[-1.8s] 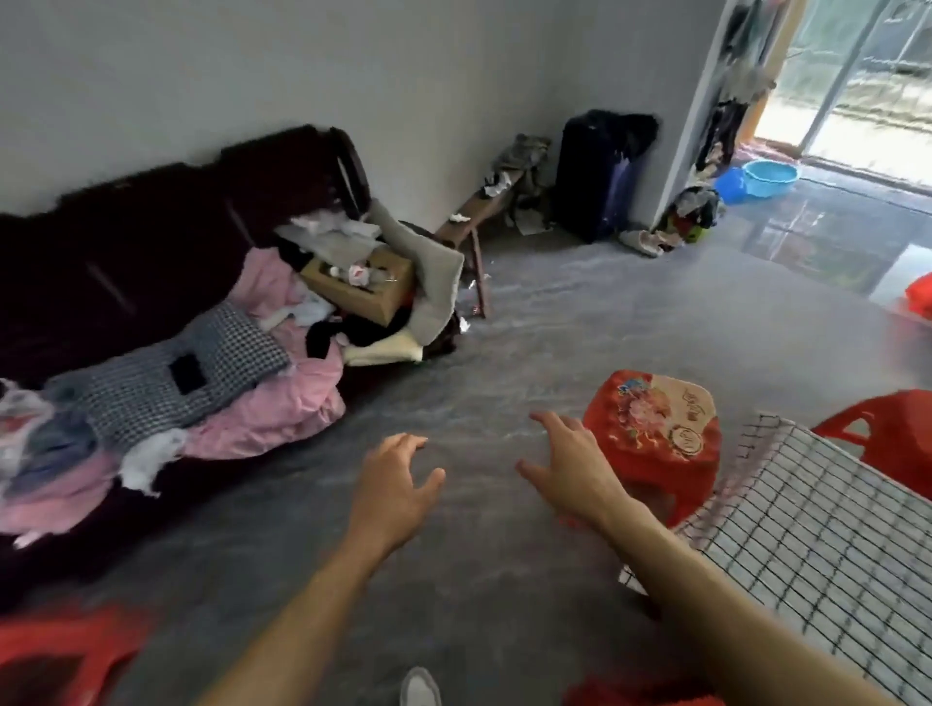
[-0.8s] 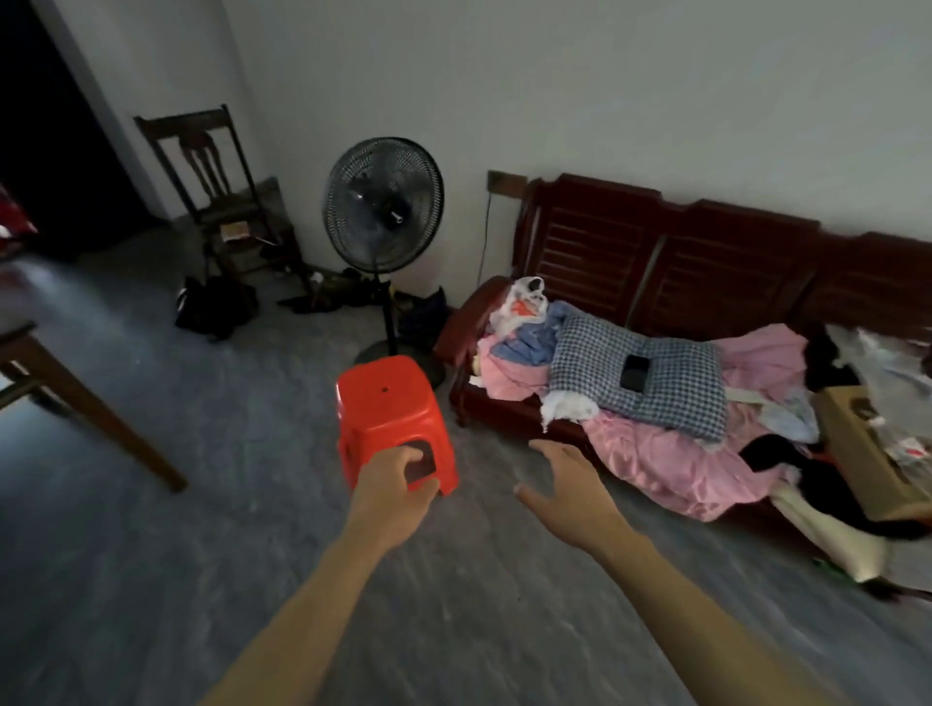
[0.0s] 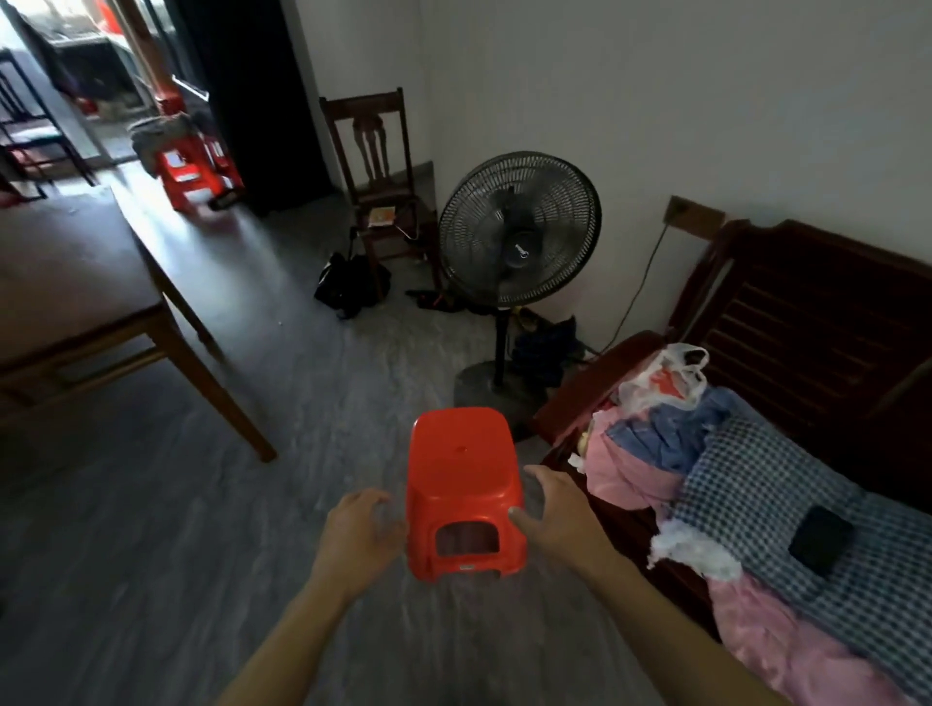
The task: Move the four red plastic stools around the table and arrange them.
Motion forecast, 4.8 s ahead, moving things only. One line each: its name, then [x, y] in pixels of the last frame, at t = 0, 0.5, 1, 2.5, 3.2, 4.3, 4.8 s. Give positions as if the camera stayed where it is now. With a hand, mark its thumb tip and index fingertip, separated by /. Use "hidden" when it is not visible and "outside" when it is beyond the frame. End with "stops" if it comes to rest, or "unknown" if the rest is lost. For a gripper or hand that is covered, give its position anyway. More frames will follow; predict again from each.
red plastic stool: [465, 485] [465, 485] [465, 485] [386, 437] [157, 524] outside hidden
left hand: [407, 527]/[391, 512] [418, 448]/[411, 439] [430, 444]/[423, 437] [361, 417]/[315, 395] [56, 549]/outside unknown
right hand: [508, 512]/[527, 469] [481, 438]/[494, 418] [480, 435]/[491, 418] [399, 399]/[402, 346] [125, 491]/[100, 403] unknown

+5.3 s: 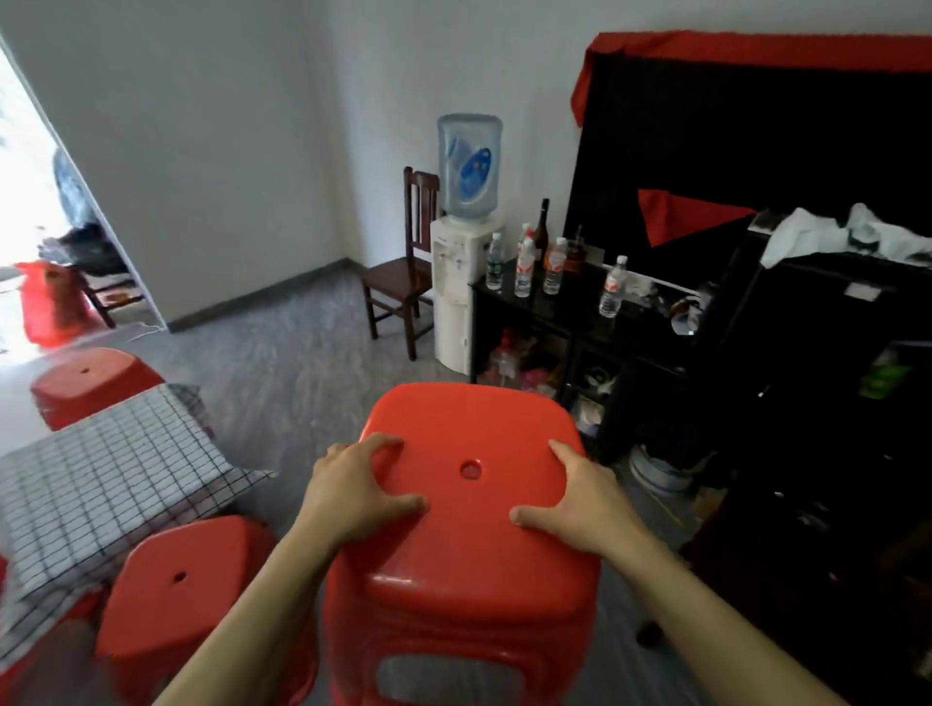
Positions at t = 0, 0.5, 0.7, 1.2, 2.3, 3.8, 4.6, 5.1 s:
red plastic stool: [466, 524] [425, 414] [406, 379] [374, 337] [277, 350] [275, 417] stops
left hand: [430, 504]/[400, 440] [382, 371]/[350, 344] [356, 334]/[331, 316] [338, 289]/[314, 277] [244, 314]/[215, 319] [256, 399]/[233, 399] [207, 342]/[193, 352] [241, 264]/[233, 270]
right hand: [506, 514]/[554, 437] [434, 370]/[459, 322] [401, 322]/[426, 287] [372, 277]/[389, 256] [259, 293]/[256, 283] [279, 379]/[268, 365] [232, 312]/[222, 308] [260, 240]/[247, 240]

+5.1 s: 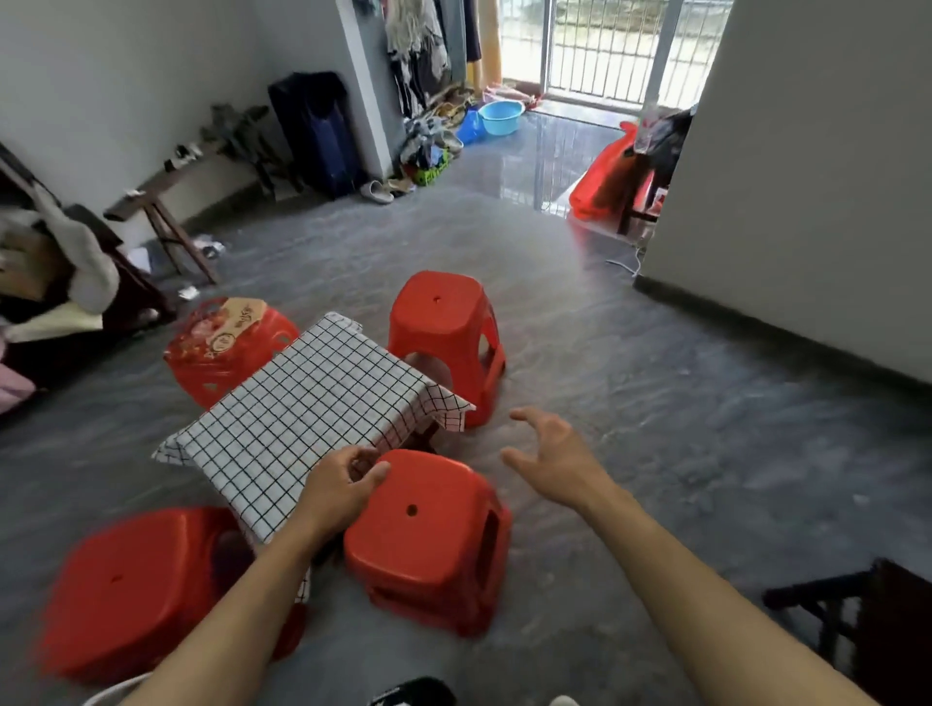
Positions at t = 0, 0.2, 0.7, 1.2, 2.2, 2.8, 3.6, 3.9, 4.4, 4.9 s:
red plastic stool: [425, 536] [425, 536] [425, 536] [425, 536] [425, 536] [422, 526] [423, 536] [436, 532] [454, 551] [504, 592]
left hand: [387, 465]/[379, 454] [408, 422]/[399, 416] [429, 332]/[427, 344] [344, 373]/[350, 392] [446, 485]/[444, 522] [455, 481]/[449, 527] [456, 524]/[447, 589] [464, 524]/[462, 582] [484, 543]/[479, 608] [541, 585]/[544, 656]
right hand: [503, 453]/[512, 415] [555, 416]/[560, 380] [520, 328]/[518, 299] [411, 329]/[390, 320] [427, 461]/[387, 474] [430, 469]/[365, 501] [437, 487]/[371, 503] [436, 488]/[379, 508] [454, 510]/[399, 528] [502, 545]/[445, 572]

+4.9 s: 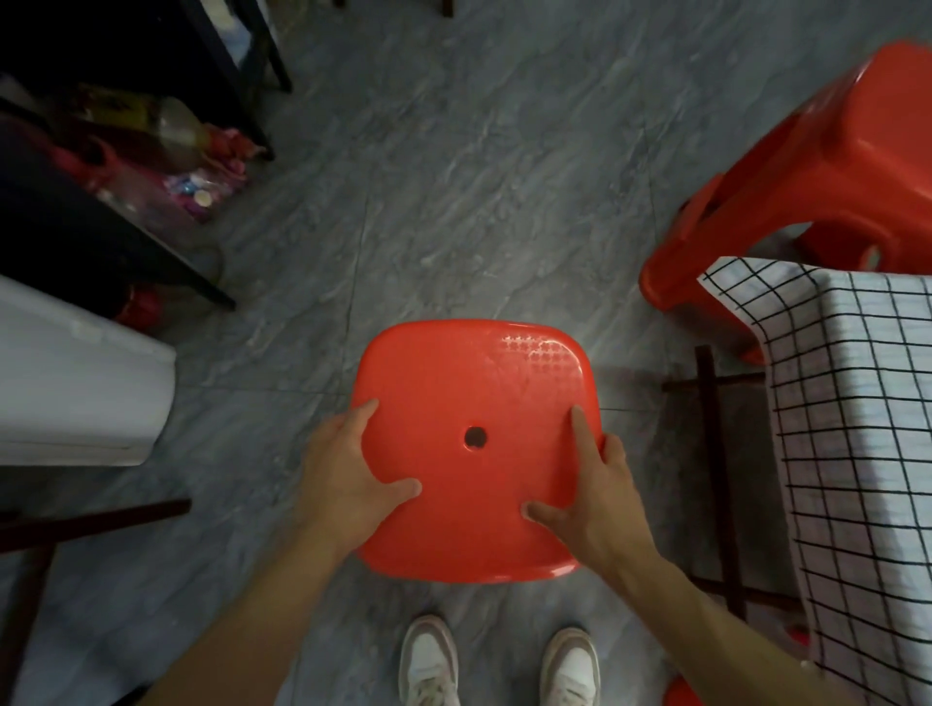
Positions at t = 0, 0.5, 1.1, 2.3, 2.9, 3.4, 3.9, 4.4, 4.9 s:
red plastic stool: [475, 448] [482, 442] [470, 442] [492, 467] stops
left hand: [420, 491]/[373, 400] [412, 491]/[376, 381] [406, 506]/[362, 400] unknown
right hand: [520, 511]/[581, 402] [511, 523]/[582, 421] [508, 533]/[570, 420] unknown

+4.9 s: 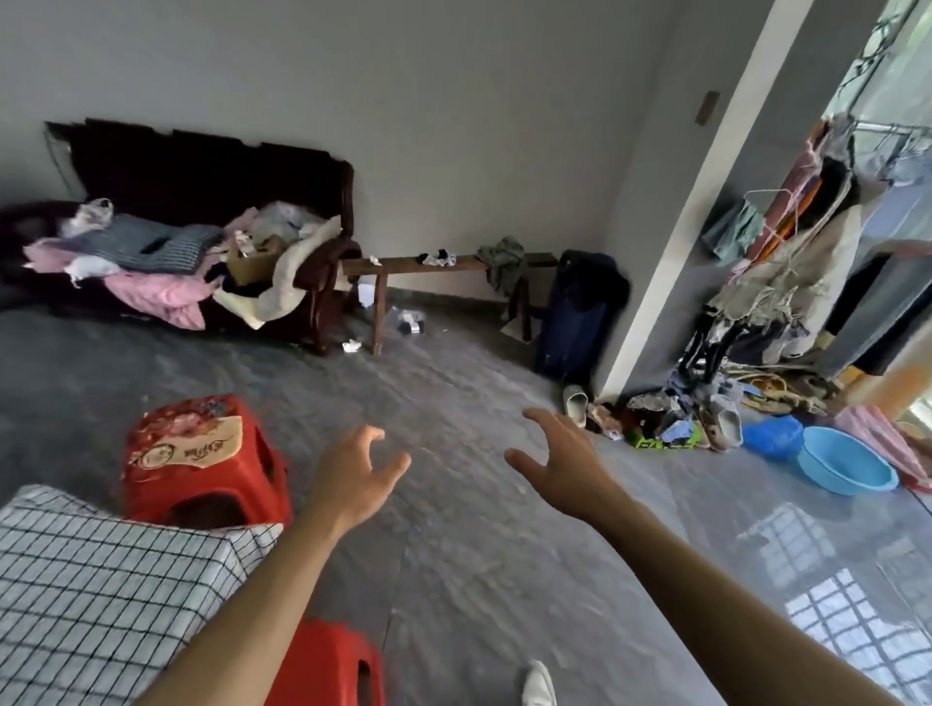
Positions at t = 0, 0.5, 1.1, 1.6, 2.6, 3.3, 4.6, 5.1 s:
red plastic stool: [323, 670] [323, 670] [323, 670] [323, 670] [323, 670] [323, 670] outside outside
left hand: [407, 454]/[382, 434] [401, 360]/[372, 355] [254, 345]/[227, 353] [154, 473]/[122, 508] [284, 592]/[293, 646] [281, 690]/outside [315, 698]/outside [326, 690]/outside
right hand: [506, 449]/[523, 410] [464, 335]/[465, 315] [305, 315]/[295, 295] [160, 385]/[124, 380] [178, 543]/[122, 577] [192, 685]/outside [269, 680]/outside [275, 676]/outside

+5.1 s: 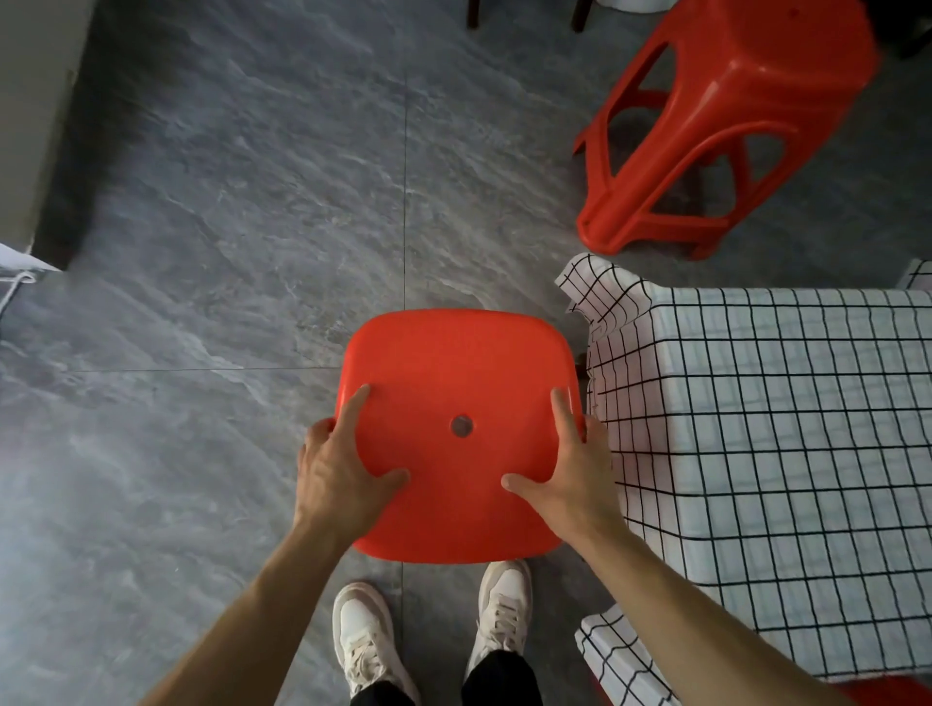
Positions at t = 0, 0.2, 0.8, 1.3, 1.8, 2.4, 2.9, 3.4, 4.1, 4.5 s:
red plastic stool: [460, 434] [460, 434] [431, 436] [356, 439] [315, 442] [303, 444] [312, 456] stops
left hand: [405, 474]/[362, 381] [406, 471]/[353, 382] [373, 483]/[308, 386] [274, 495]/[205, 399] [219, 504]/[157, 416] [198, 516]/[140, 427] [185, 493]/[105, 418] outside unknown
right hand: [499, 477]/[560, 381] [499, 480]/[564, 381] [457, 489]/[528, 390] [362, 504]/[434, 391] [317, 530]/[378, 396] [298, 538]/[354, 406] [298, 495]/[346, 386] outside/[158, 108] unknown

